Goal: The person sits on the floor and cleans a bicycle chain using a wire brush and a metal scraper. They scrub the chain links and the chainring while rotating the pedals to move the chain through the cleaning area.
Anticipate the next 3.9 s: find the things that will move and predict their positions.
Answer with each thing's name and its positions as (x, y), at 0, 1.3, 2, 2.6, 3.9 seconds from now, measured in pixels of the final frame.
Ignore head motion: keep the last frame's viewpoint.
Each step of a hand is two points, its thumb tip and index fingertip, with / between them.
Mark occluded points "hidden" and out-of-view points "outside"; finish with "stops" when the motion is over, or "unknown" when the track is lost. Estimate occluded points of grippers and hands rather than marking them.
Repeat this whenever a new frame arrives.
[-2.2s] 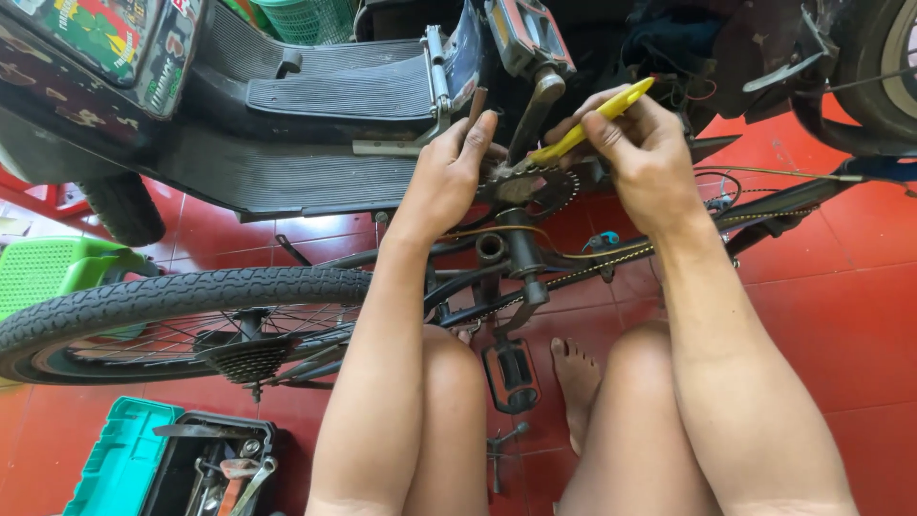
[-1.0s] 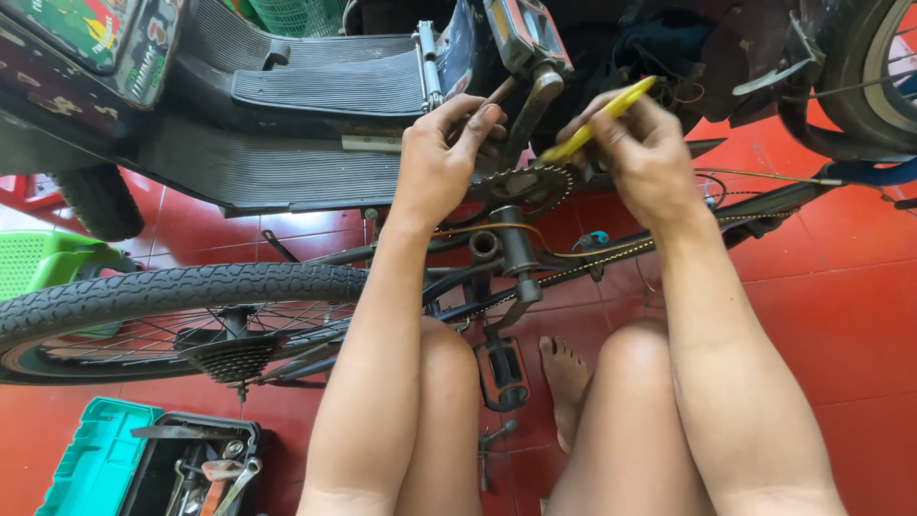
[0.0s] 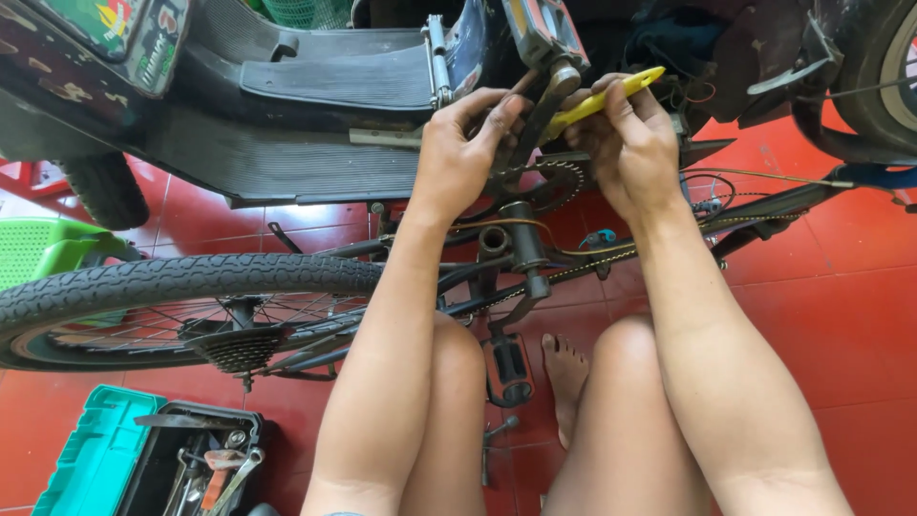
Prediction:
yellow-handled brush: (587, 106) (628, 92) (584, 143) (612, 134) (601, 128)
brown folded sandpaper strip: (519, 90) (486, 80) (478, 80) (492, 88) (496, 86)
left hand: (516, 108)/(524, 103) (484, 99)/(500, 105) (478, 98)/(493, 109) (488, 102)/(508, 118) (493, 104)/(511, 117)
right hand: (624, 89)/(604, 86) (680, 81)/(661, 78) (611, 124)/(596, 125) (653, 103)/(641, 110) (600, 125)/(607, 122)

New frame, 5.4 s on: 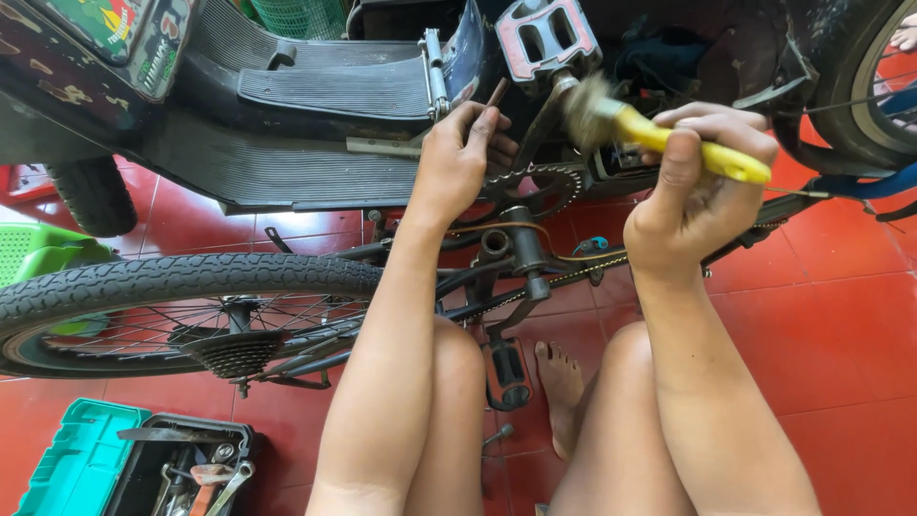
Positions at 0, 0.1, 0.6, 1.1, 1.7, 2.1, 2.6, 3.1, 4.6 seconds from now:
yellow-handled brush: (659, 136) (646, 111) (676, 117) (640, 86) (649, 132) (651, 126) (633, 89) (667, 74) (647, 69)
brown folded sandpaper strip: (494, 99) (496, 99) (506, 106) (512, 107) (492, 90) (495, 92) (501, 95) (502, 96) (506, 103)
left hand: (490, 115)/(506, 128) (491, 116)/(507, 128) (511, 124)/(514, 122) (516, 128)/(519, 125) (497, 108)/(505, 110) (502, 111)/(510, 110) (504, 121)/(510, 117) stops
right hand: (686, 134)/(695, 127) (659, 135)/(670, 120) (699, 113)/(712, 105) (639, 127)/(645, 113) (666, 103)/(656, 109) (668, 102)/(659, 104) (615, 112)/(624, 95) (641, 112)/(653, 97) (623, 119)/(626, 104)

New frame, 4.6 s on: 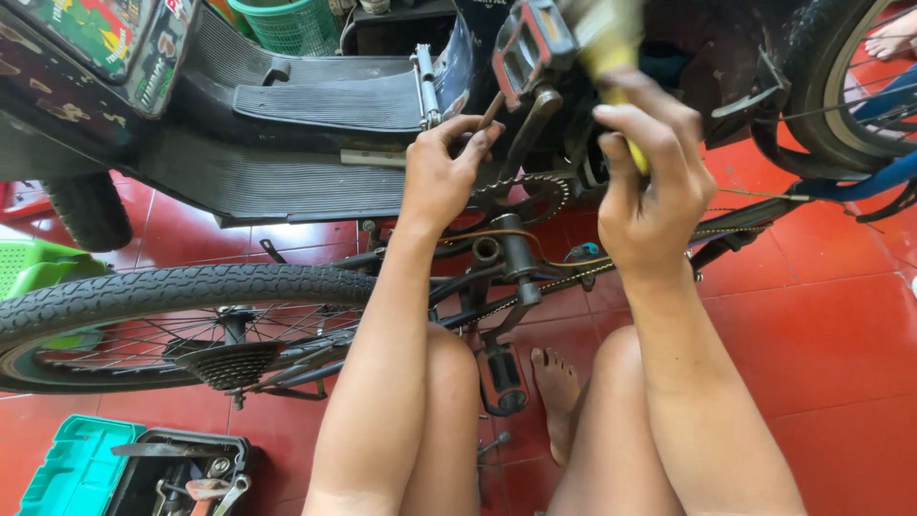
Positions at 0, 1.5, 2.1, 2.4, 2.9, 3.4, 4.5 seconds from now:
yellow-handled brush: (619, 79) (612, 132) (610, 149) (626, 67) (597, 158) (616, 78) (530, 100)
grey and red bicycle pedal: (533, 49) (530, 50) (525, 53) (531, 51) (534, 50) (530, 49) (528, 20)
right hand: (599, 127)/(601, 112) (621, 115)/(620, 120) (634, 121)/(620, 124) (615, 143)/(599, 119) (614, 120)/(609, 125) (619, 135)/(615, 121) (511, 194)/(510, 170)

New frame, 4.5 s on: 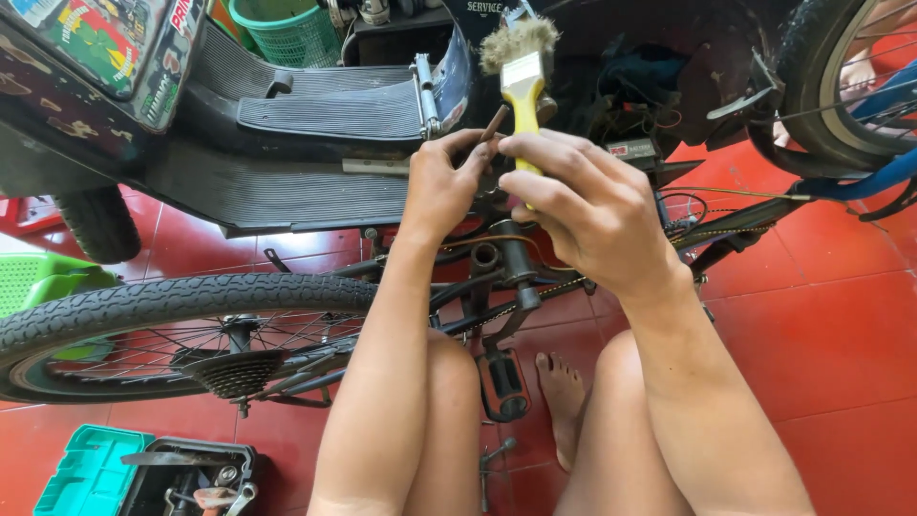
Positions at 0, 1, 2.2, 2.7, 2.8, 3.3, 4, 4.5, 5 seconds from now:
yellow-handled brush: (524, 107) (554, 167) (600, 112) (596, 131) (602, 122) (598, 139) (602, 146) (584, 170) (576, 164)
brown folded sandpaper strip: (491, 126) (486, 125) (488, 126) (490, 128) (481, 119) (502, 130) (515, 132) (539, 154) (527, 150)
grey and red bicycle pedal: (521, 29) (519, 66) stops
left hand: (486, 149)/(494, 136) (496, 144)/(508, 140) (487, 150)/(499, 144) (490, 147)/(492, 137) (476, 135)/(481, 120) (494, 132)/(507, 122) (498, 141)/(493, 125) (502, 153)/(503, 143) (482, 164)/(486, 154)
right hand: (509, 200)/(507, 177) (557, 159)/(550, 157) (662, 100)/(644, 98) (641, 119)/(625, 116) (653, 108)/(631, 110) (640, 111)/(634, 117) (568, 141)/(564, 131) (557, 175)/(559, 163) (550, 165)/(552, 153)

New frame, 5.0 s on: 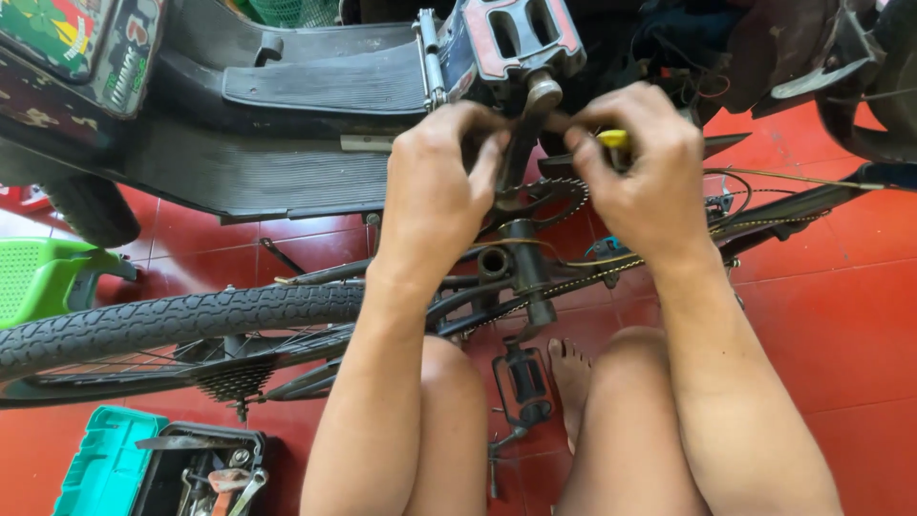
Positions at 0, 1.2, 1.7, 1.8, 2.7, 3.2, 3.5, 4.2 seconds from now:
yellow-handled brush: (613, 140) (610, 152) (664, 144) (682, 149) (711, 170) (636, 200) (602, 214) (589, 214)
brown folded sandpaper strip: (552, 123) (546, 147) (625, 85) (631, 93) (640, 134) (588, 158) (571, 171) (561, 169)
chainring with crank arm: (524, 205) (524, 205) (524, 205) (524, 205) (548, 194) (547, 199) (541, 194) (538, 202)
left hand: (496, 142)/(501, 129) (493, 154)/(506, 148) (476, 96)/(485, 68) (491, 101)/(501, 75) (541, 179)/(533, 162) (537, 190)/(544, 178) (541, 182)/(554, 175) (539, 184)/(554, 180)
right hand: (579, 142)/(583, 127) (570, 153)/(570, 154) (667, 99)/(658, 98) (695, 106)/(683, 105) (666, 153)/(655, 113) (604, 171)/(591, 145) (579, 191)/(573, 176) (571, 198)/(559, 159)

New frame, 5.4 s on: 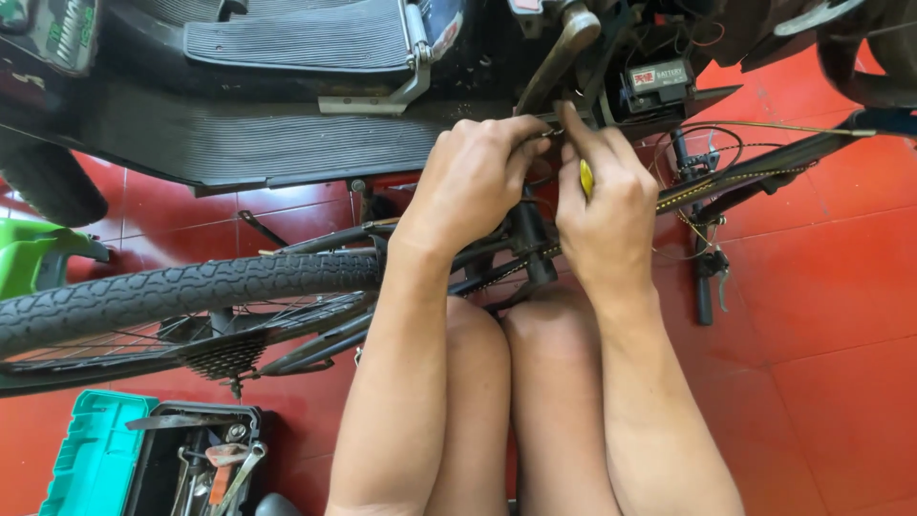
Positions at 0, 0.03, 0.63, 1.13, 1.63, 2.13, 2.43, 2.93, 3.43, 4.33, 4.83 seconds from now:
yellow-handled brush: (586, 178) (588, 183) (624, 188) (636, 181) (641, 214) (641, 215) (648, 219) (697, 218) (705, 234) (714, 231) (724, 224)
brown folded sandpaper strip: (562, 115) (564, 118) (579, 131) (586, 120) (606, 128) (608, 126) (657, 118) (640, 161) (649, 181) (641, 179) (648, 173)
grey and red bicycle pedal: (547, 9) (547, 9) outside outside outside stops
chainring with crank arm: (539, 155) (539, 154) (541, 149) (534, 146) (578, 120) stops
left hand: (533, 139)/(547, 132) (533, 139)/(549, 132) (531, 141)/(544, 134) (520, 133)/(529, 140) (589, 100)/(597, 82) (605, 118)/(611, 98) (639, 145)/(648, 121) (635, 181)/(651, 135) (621, 169)/(635, 154) (605, 183)/(628, 152) (604, 169)/(638, 141)
right hand: (568, 156)/(558, 110) (569, 161)/(561, 114) (588, 156)/(583, 122) (594, 130)/(582, 117) (602, 164)/(613, 158) (626, 168)/(598, 169) (624, 157)/(624, 162) (674, 153)/(680, 151) (689, 169)/(672, 187) (670, 198)/(671, 170) (702, 184)/(694, 168)

